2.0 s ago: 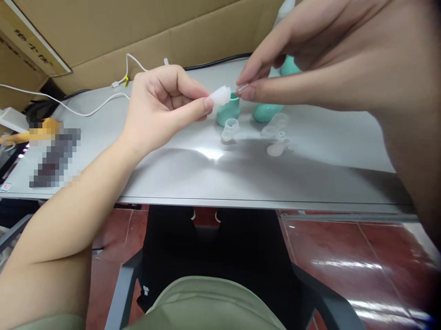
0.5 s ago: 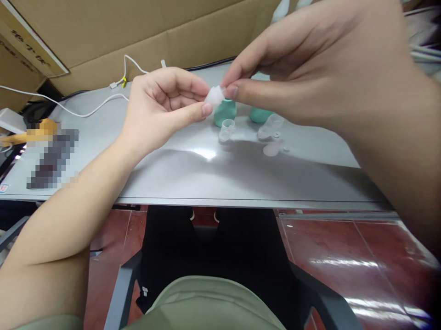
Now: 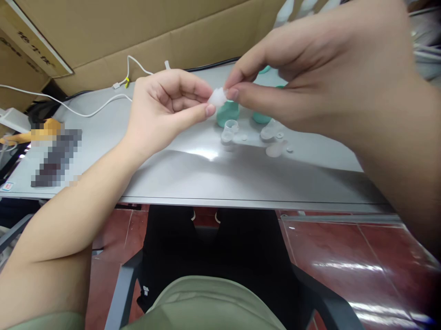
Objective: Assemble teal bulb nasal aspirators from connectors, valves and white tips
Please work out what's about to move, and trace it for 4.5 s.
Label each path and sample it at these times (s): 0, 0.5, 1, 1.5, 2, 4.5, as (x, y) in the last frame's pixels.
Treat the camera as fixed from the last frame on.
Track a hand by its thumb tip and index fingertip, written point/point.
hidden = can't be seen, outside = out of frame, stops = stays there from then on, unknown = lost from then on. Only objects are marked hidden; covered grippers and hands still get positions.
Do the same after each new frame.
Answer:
white nozzle tip: (218, 98) (211, 106) (211, 109) (216, 111) (220, 111) (214, 147)
clear plastic connector: (229, 130) (229, 130) (229, 130) (229, 130) (229, 130) (210, 105)
left hand: (214, 116)/(208, 95) (214, 124)/(200, 105) (218, 121)/(205, 109) (218, 124)/(206, 111) (227, 129)/(217, 115) (221, 104)/(213, 91)
right hand: (233, 80)/(224, 89) (219, 98)/(218, 94) (217, 102)/(214, 95) (217, 109)/(217, 100) (217, 110)/(220, 101) unknown

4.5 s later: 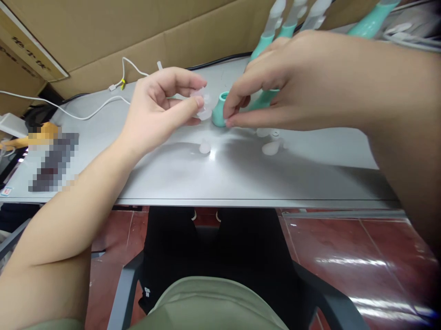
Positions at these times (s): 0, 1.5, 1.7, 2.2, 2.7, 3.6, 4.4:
clear plastic connector: (203, 104) (208, 104) (208, 105) (209, 106) (209, 105) (216, 107) (217, 105)
left hand: (212, 102)/(205, 89) (206, 101)/(214, 88) (209, 101)/(216, 88) (212, 103)/(218, 89) (208, 105)/(220, 79) (215, 106)/(222, 80) (216, 104)/(222, 74)

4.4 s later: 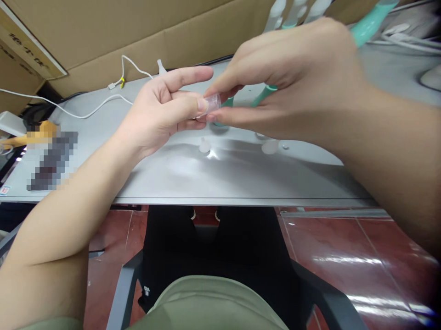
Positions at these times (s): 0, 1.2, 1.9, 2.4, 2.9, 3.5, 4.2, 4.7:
clear plastic connector: (210, 105) (224, 73) (225, 83) (227, 82) (227, 56) (220, 81) (214, 92) (214, 99)
small round white valve cap: hidden (225, 69) (217, 86) (218, 87) (224, 50) (224, 73) (218, 85) (218, 94)
teal rubber bulb: (227, 104) (227, 104) (227, 104) (215, 113) (202, 95) (182, 96) (174, 101) (178, 105)
left hand: (209, 103)/(215, 74) (194, 103)/(189, 91) (203, 108)/(198, 96) (204, 116)/(203, 99) (216, 113)/(211, 101) (205, 104)/(194, 96) (214, 101)/(192, 103) (207, 108)/(197, 105)
right hand: (209, 107)/(205, 103) (232, 69)/(216, 65) (221, 94)/(221, 86) (217, 97)/(221, 85) (207, 83)/(218, 56) (211, 92)/(208, 82) (208, 102)/(212, 93) (211, 104)/(212, 98)

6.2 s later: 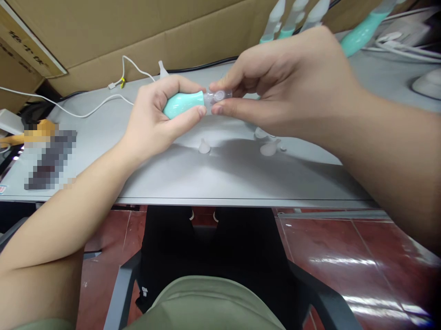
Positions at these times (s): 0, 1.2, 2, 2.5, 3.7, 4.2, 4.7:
white nozzle tip: (204, 146) (208, 143) (220, 84) (217, 84) (217, 93) (219, 96) (218, 100)
clear plastic connector: (216, 99) (210, 87) (197, 96) (201, 98) (202, 101) (205, 103) (206, 107)
small round white valve cap: (219, 95) (208, 85) (197, 99) (200, 102) (199, 106) (201, 106) (202, 109)
teal rubber bulb: (183, 105) (182, 100) (171, 111) (173, 111) (174, 112) (177, 115) (178, 117)
left hand: (208, 107)/(197, 101) (215, 110)/(203, 92) (201, 120)/(188, 105) (211, 121)/(193, 108) (211, 121)/(198, 106) (206, 119)/(202, 111) (212, 132)/(201, 111)
right hand: (212, 104)/(213, 102) (209, 143)/(206, 138) (225, 76)/(221, 71) (218, 79)/(218, 71) (214, 98)/(215, 87) (213, 104)/(219, 91) (216, 104)/(219, 97)

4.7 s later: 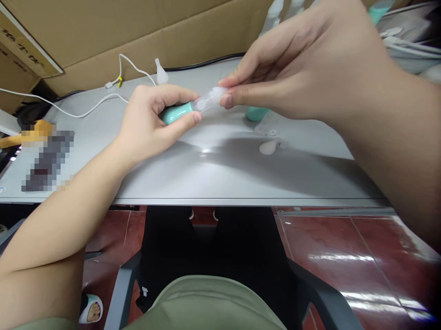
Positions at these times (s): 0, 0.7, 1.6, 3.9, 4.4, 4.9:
white nozzle tip: (219, 94) (221, 103) (222, 77) (222, 59) stops
clear plastic connector: (205, 103) (209, 110) (210, 99) (218, 78) stops
small round white valve cap: (201, 105) (205, 112) (207, 101) (216, 81) stops
teal rubber bulb: (176, 114) (181, 120) (197, 116) (215, 103) stops
white nozzle tip: (268, 148) (268, 148) (268, 148) (268, 148) (268, 148) (247, 138)
left hand: (212, 129)/(200, 108) (210, 125)/(207, 116) (225, 124)/(209, 99) (203, 130)/(204, 124) (201, 132)/(203, 129) (206, 132)/(203, 125)
right hand: (216, 99)/(219, 92) (222, 107)/(225, 106) (209, 94)/(208, 81) (279, 144)/(292, 119) unknown

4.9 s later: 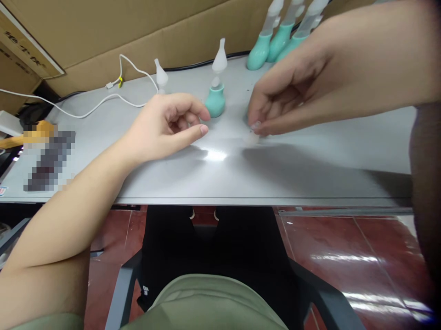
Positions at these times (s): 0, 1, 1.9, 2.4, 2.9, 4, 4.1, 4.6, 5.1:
white nozzle tip: (253, 137) (197, 92) (212, 96) (216, 91) (219, 95) (221, 97) (220, 99) (221, 101) (222, 104)
small clear valve insert: hidden (234, 81) (226, 89) (225, 88) (224, 92) hidden hidden hidden hidden
left hand: (211, 131)/(207, 124) (196, 91)/(197, 88) (208, 96)/(206, 87) (207, 99)/(205, 87) (213, 105)/(218, 95) (226, 112)/(220, 98) (226, 115)/(218, 100) (222, 113)/(217, 101) (228, 116)/(218, 103)
right hand: (266, 33)/(270, 39) (231, 88)/(230, 78) (223, 91)/(223, 84) (223, 89)/(223, 84) (225, 93)/(227, 88) (224, 96)/(224, 95) (223, 95)/(222, 98) (220, 100)/(220, 101) (221, 108)/(215, 98)

